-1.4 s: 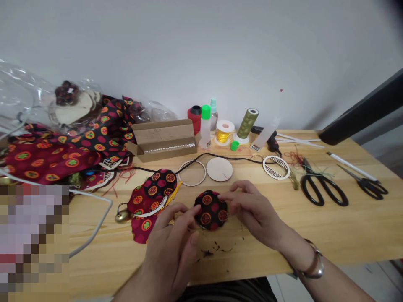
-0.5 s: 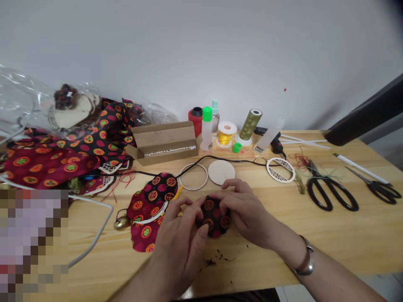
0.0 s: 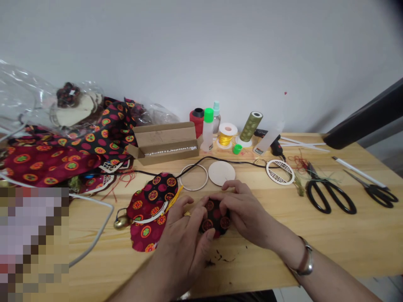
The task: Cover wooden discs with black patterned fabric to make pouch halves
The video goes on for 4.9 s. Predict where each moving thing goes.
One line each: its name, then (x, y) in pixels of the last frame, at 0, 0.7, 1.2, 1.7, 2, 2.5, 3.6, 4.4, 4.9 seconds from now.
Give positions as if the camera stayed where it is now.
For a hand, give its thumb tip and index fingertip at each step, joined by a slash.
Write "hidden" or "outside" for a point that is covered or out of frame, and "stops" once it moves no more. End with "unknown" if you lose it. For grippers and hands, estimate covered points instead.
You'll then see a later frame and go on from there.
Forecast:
left hand: (207, 231)/(211, 207) (201, 225)/(208, 202) (200, 223)/(207, 204) (198, 220)/(206, 208) (196, 220)/(199, 219) (194, 219)/(198, 222) (194, 221)/(200, 219) (191, 222)/(198, 225) (193, 226)/(198, 235)
right hand: (232, 209)/(225, 219) (234, 208)/(230, 220) (237, 208)/(231, 218) (241, 205)/(233, 215) (243, 206)/(236, 216) (245, 207)/(238, 216) (245, 206)/(237, 217) (246, 208)/(241, 221) (245, 211)/(239, 223)

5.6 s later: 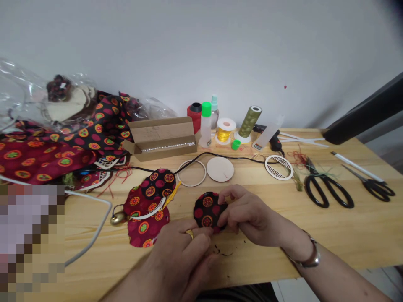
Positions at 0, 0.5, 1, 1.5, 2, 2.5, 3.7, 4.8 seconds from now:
wooden disc covered with black patterned fabric: (210, 212) (211, 213) (212, 213) (213, 215) (214, 213) (215, 212) (215, 201) (214, 207)
left hand: (209, 255)/(219, 243) (205, 250)/(216, 240) (195, 217)/(197, 213) (193, 214)/(197, 210) (214, 201)/(210, 188) (213, 198)/(216, 195) (213, 188)/(213, 193) (217, 188)/(215, 195)
right hand: (239, 222)/(241, 239) (237, 215)/(235, 229) (219, 245)/(210, 189) (218, 237)/(209, 189) (219, 235)/(212, 187) (238, 176)/(224, 167) (212, 180)/(219, 186) (212, 185)/(218, 193)

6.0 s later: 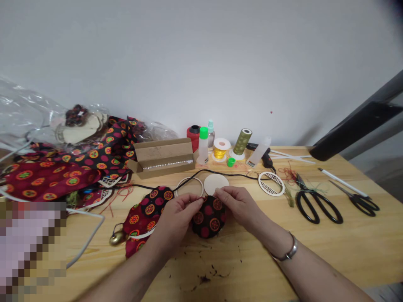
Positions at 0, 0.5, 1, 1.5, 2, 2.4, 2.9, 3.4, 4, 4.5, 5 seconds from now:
wooden disc covered with black patterned fabric: (208, 216) (210, 224) (209, 221) (208, 216) (210, 221) (209, 218) (209, 222) (210, 226) (207, 217) stops
left hand: (209, 200)/(208, 204) (213, 204)/(211, 211) (210, 203)/(209, 208) (207, 200)/(205, 203) (213, 204)/(211, 206) (209, 201)/(206, 206) (211, 202)/(208, 207) (216, 207)/(213, 211) (208, 199)/(205, 201) stops
right hand: (214, 190)/(218, 205) (208, 202)/(213, 210) (207, 206)/(213, 206) (216, 189)/(216, 204) (210, 202)/(213, 207) (212, 198)/(214, 205) (212, 197)/(217, 210) (208, 202)/(216, 212) (212, 197)/(215, 205) stops

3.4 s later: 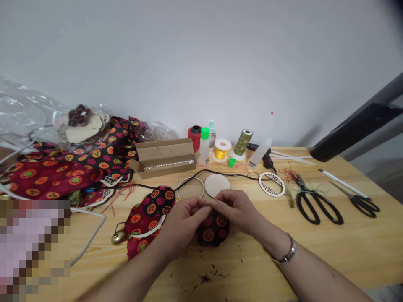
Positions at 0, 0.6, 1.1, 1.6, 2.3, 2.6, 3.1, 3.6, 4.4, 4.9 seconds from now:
wooden disc covered with black patterned fabric: (211, 226) (208, 217) (207, 216) (207, 219) (207, 219) (207, 219) (207, 222) (207, 224) (208, 217) (210, 217)
left hand: (217, 207)/(214, 211) (210, 199)/(206, 201) (209, 198)/(206, 201) (209, 199)/(208, 203) (210, 200)/(208, 204) (210, 200)/(207, 204) (211, 205)/(208, 207) (209, 202)/(206, 212) (207, 199)/(205, 204) (211, 201)/(210, 205)

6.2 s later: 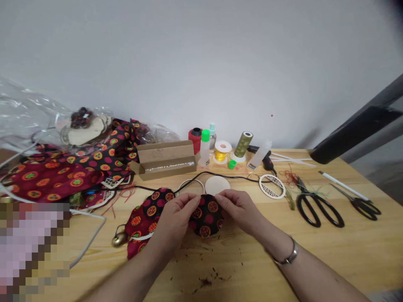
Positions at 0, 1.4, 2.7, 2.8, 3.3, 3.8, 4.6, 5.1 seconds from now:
wooden disc covered with black patterned fabric: (207, 216) (207, 217) (202, 199) (202, 199) (203, 200) (203, 199) (211, 210) (214, 220)
left hand: (206, 197)/(208, 202) (208, 200)/(210, 201) (192, 191)/(198, 187) (193, 191)/(198, 187) (195, 189)/(199, 186) (194, 191)/(199, 186) (205, 199)/(213, 193) (210, 201)/(219, 204)
right hand: (215, 196)/(217, 207) (215, 196)/(222, 211) (200, 260)/(194, 199) (199, 261)/(193, 200) (200, 253)/(199, 192) (199, 263)/(194, 200) (219, 189)/(215, 190) (216, 197)/(217, 205)

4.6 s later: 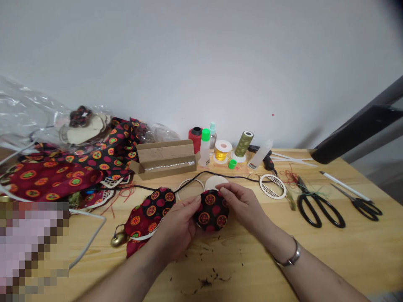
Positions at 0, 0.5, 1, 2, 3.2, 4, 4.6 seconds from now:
wooden disc covered with black patterned fabric: (211, 211) (214, 220) (214, 227) (214, 225) (211, 218) (210, 222) (209, 215)
left hand: (205, 199)/(214, 193) (211, 201)/(219, 204) (211, 204)/(212, 213) (211, 203)/(212, 209) (208, 200)/(208, 205) (211, 204)/(211, 208) (206, 200)/(204, 203)
right hand: (220, 189)/(215, 190) (216, 197)/(217, 205) (214, 200)/(219, 213) (214, 199)/(223, 216) (215, 196)/(217, 207) (213, 200)/(216, 210) (215, 196)/(217, 206)

